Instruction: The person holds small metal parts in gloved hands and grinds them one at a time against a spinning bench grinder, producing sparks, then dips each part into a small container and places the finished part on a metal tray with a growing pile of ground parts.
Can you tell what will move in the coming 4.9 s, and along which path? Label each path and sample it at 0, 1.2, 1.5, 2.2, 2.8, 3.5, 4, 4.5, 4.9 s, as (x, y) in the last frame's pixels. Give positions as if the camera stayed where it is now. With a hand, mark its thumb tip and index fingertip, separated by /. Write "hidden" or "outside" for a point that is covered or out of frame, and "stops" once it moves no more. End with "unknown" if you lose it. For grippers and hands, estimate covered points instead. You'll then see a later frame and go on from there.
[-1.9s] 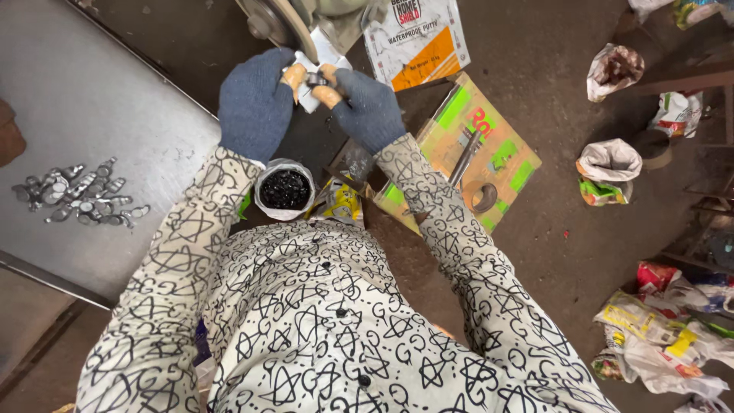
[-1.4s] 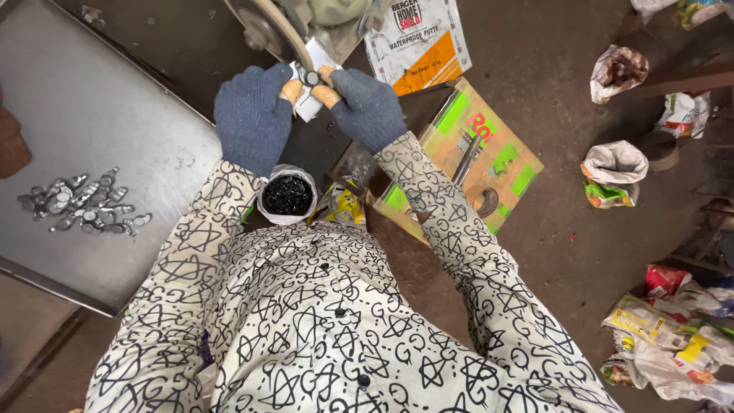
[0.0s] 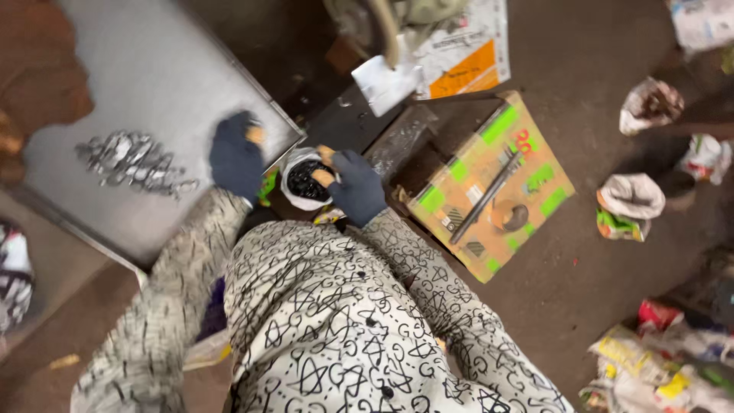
small metal part: hidden hidden hidden (392, 72) (405, 120) hidden hidden hidden hidden
small metal part: hidden hidden hidden hidden hidden (391, 104) (392, 72) (401, 127) hidden
left hand: (249, 115)/(239, 98) (381, 123)/(372, 110) (160, 115)/(151, 102) (379, 68)/(365, 54) (388, 129)/(394, 111) (393, 99)/(388, 76) (368, 69)/(370, 49) (380, 137)/(377, 119) (177, 118)/(162, 103)
right hand: (308, 169)/(318, 140) (420, 101)/(419, 92) (327, 154)/(316, 153) (385, 75)/(403, 68) (403, 125)/(404, 101) (384, 115)/(397, 89) (381, 77)/(391, 56) (404, 108)/(401, 98) (372, 167)/(353, 159)

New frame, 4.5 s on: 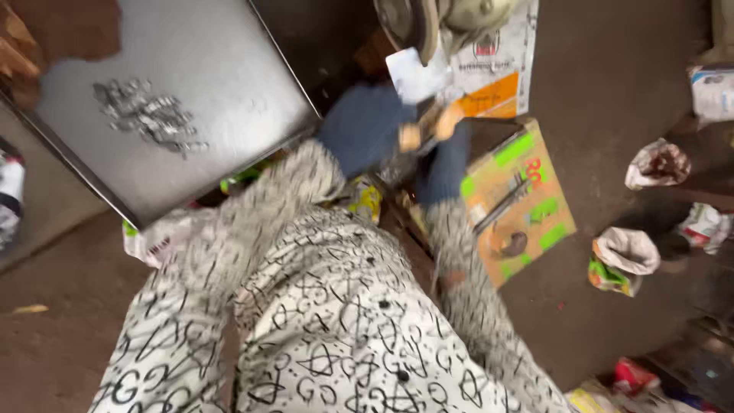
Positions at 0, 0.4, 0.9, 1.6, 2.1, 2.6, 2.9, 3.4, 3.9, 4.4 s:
small metal part: hidden hidden (249, 107) (249, 107) (249, 107) (335, 102) (398, 98) (425, 67) (433, 65) hidden
left hand: (404, 135)/(404, 117) (201, 79)/(190, 62) (360, 137)/(353, 83) (401, 63)/(394, 49) (404, 88)/(402, 74) (272, 89)/(262, 68) (387, 96)/(387, 69) (407, 67)/(395, 49) (405, 107)/(401, 95) (210, 84)/(196, 69)
right hand: (433, 110)/(431, 101) (389, 164)/(371, 154) (352, 154)/(359, 107) (413, 79)/(432, 67) (415, 68)/(431, 47) (333, 158)/(330, 157) (382, 114)/(400, 101) (407, 75)/(429, 65) (428, 63)/(441, 42) (326, 150)/(340, 136)

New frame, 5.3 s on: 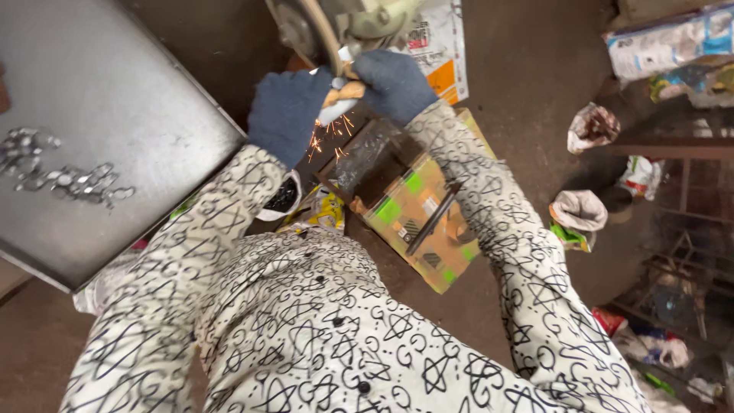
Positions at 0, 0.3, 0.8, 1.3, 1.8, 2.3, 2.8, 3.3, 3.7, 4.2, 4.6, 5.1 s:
small metal part: (338, 84) (352, 136) hidden hidden hidden hidden hidden hidden hidden hidden hidden hidden
small metal part: hidden hidden hidden hidden (112, 150) (112, 150) (112, 150) (324, 132) (349, 99) (353, 92) hidden hidden
left hand: (328, 89)/(321, 79) (340, 154)/(332, 120) (117, 132)/(102, 116) (125, 118)/(108, 94) (310, 103)/(317, 76) (322, 90)/(320, 74) (262, 129)/(247, 94) (310, 122)/(311, 102) (317, 101)/(323, 79) (336, 101)/(334, 81) (275, 138)/(251, 103) (214, 131)/(210, 116)
right hand: (340, 86)/(347, 66) (369, 123)/(360, 117) (297, 175)/(285, 162) (274, 178)/(274, 160) (329, 107)/(342, 95) (332, 98)/(340, 76) (324, 154)/(306, 153) (320, 143)/(324, 123) (340, 106)/(352, 88) (349, 98)/(346, 76) (346, 158)/(331, 160) (287, 189)/(286, 171)

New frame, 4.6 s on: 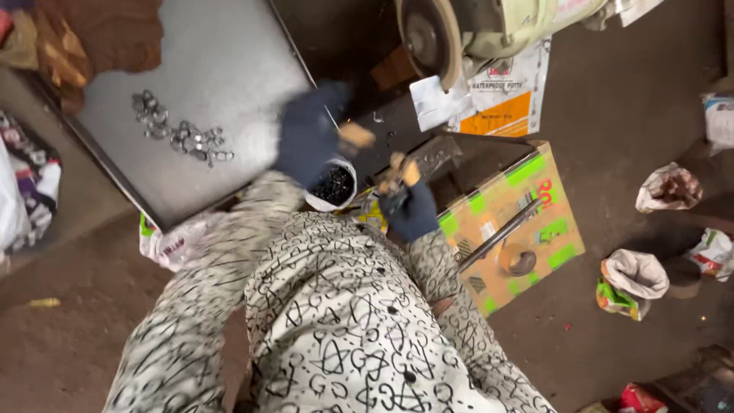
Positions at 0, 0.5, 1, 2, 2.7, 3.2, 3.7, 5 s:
left hand: (356, 125)/(342, 87) (298, 108)/(298, 94) (430, 95)/(413, 77) (267, 119)/(241, 98) (419, 87)/(414, 64) (417, 90)/(420, 76) (220, 98)/(223, 68) (409, 82)/(407, 68)
right hand: (414, 161)/(398, 160) (353, 179)/(356, 160) (427, 100)/(448, 78) (376, 166)/(375, 166) (422, 95)/(438, 88) (430, 85)/(451, 75) (377, 164)/(361, 163) (420, 88)/(439, 76)

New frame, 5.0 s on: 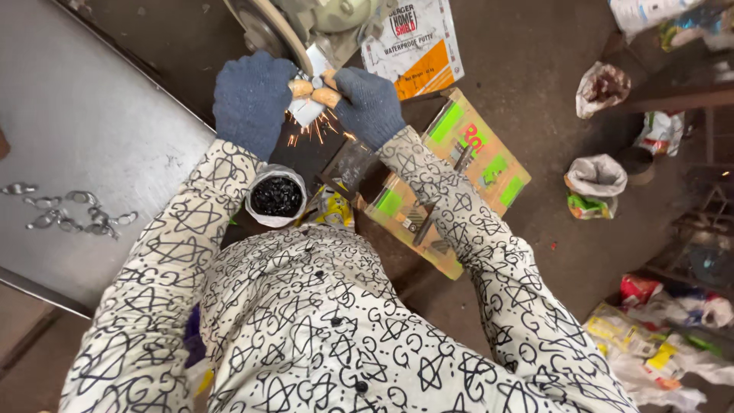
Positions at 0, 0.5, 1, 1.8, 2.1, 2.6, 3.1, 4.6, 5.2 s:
small metal part: hidden hidden hidden hidden hidden hidden (208, 149) (312, 81) hidden
left hand: (296, 85)/(289, 72) (324, 144)/(313, 118) (135, 144)/(128, 125) (304, 85)/(290, 65) (320, 120)/(319, 110) (121, 163)/(115, 156) (186, 147)/(177, 112) (299, 93)/(290, 70) (54, 152)/outside
right hand: (303, 90)/(317, 72) (350, 104)/(342, 114) (251, 174)/(249, 160) (304, 95)/(311, 73) (329, 78)/(338, 64) (275, 183)/(270, 179) (275, 169)/(276, 158) (304, 87)/(313, 63) (281, 176)/(270, 179)

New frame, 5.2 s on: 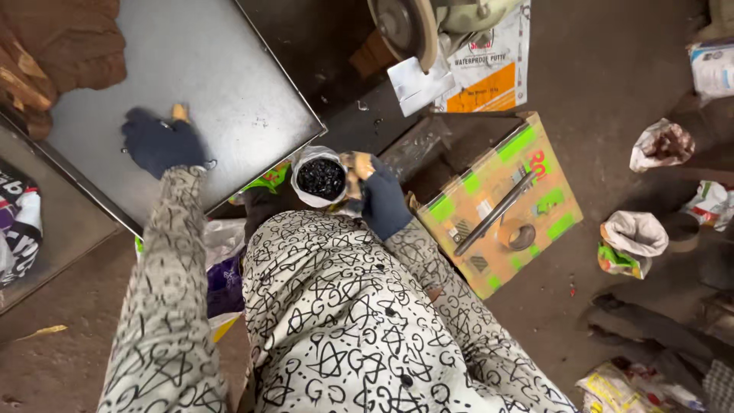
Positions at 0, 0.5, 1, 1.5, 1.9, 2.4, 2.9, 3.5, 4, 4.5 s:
left hand: (174, 90)/(125, 93) (405, 94)/(401, 69) (401, 85)/(400, 70) (250, 129)/(226, 119) (344, 146)/(328, 105) (404, 74)/(397, 63) (433, 93)/(428, 87) (186, 123)/(182, 105) (287, 118)/(286, 98) (414, 88)/(411, 67)
right hand: (360, 160)/(346, 160) (411, 104)/(427, 91) (420, 85)/(431, 62) (377, 163)/(382, 186) (354, 167)/(355, 130) (424, 85)/(439, 70) (427, 80)/(442, 57) (347, 174)/(343, 167) (346, 181)/(360, 145) (414, 95)/(433, 68)

